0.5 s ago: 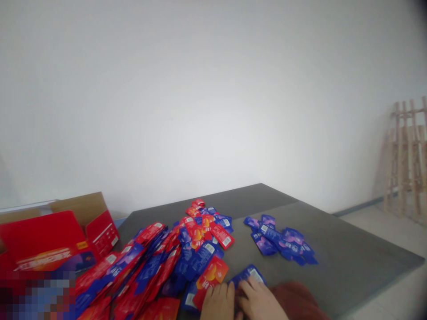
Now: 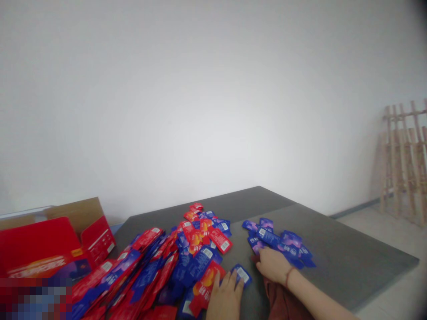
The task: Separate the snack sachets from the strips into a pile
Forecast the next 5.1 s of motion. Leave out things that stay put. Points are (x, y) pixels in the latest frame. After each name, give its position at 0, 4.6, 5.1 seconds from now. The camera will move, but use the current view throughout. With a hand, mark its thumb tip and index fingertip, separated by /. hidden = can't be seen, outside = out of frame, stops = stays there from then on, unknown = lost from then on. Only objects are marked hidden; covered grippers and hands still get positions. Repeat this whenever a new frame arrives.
brown cloth: (284, 300) (287, 299) (290, 308)
blue and purple snack sachet: (239, 276) (233, 292) (238, 292)
right hand: (260, 262)/(258, 257) (239, 275)/(238, 279) (229, 301)/(225, 301)

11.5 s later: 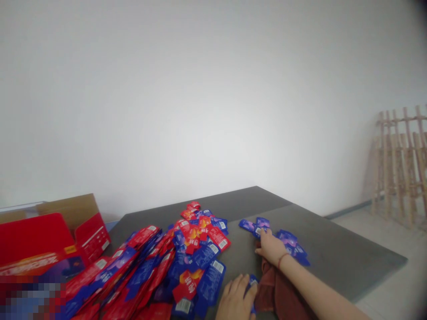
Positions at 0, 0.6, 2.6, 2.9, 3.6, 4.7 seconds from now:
brown cloth: (280, 292) (288, 301) (276, 280) (278, 282) (285, 281) (290, 281)
blue and purple snack sachet: (252, 288) (244, 260) hidden hidden hidden hidden
blue and purple snack sachet: (211, 281) (218, 271) (233, 287) (232, 289) (237, 283) (236, 274)
left hand: (251, 311)/(254, 288) (212, 285)/(225, 268) unknown
right hand: (258, 249)/(257, 234) (254, 270)/(242, 261) (243, 310)/(240, 300) (246, 303)/(239, 292) (246, 285)/(243, 284) (243, 275)/(240, 279)

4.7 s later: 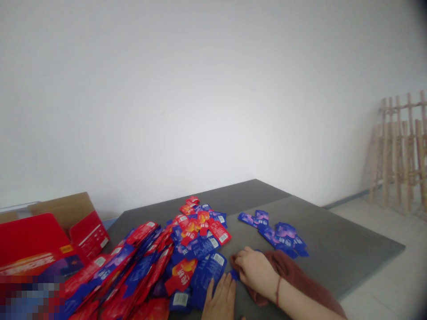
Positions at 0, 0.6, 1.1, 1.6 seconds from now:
brown cloth: (288, 272) (293, 281) (306, 278) (299, 278)
blue and purple snack sachet: (235, 267) (240, 273) (244, 279) (244, 277)
left hand: (235, 309)/(234, 282) (228, 302)/(235, 283) unknown
right hand: (241, 268)/(239, 272) (241, 285)/(236, 285) (265, 271)/(256, 268) (261, 295)/(248, 292)

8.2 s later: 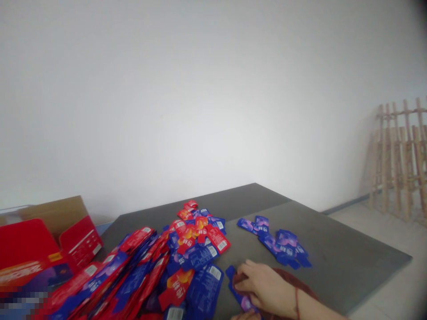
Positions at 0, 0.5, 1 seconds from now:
brown cloth: (288, 283) (274, 284) (266, 265)
blue and purple snack sachet: (240, 292) (234, 270) (237, 231)
right hand: (249, 293)/(241, 299) (248, 251)/(248, 237) (238, 240)/(237, 232)

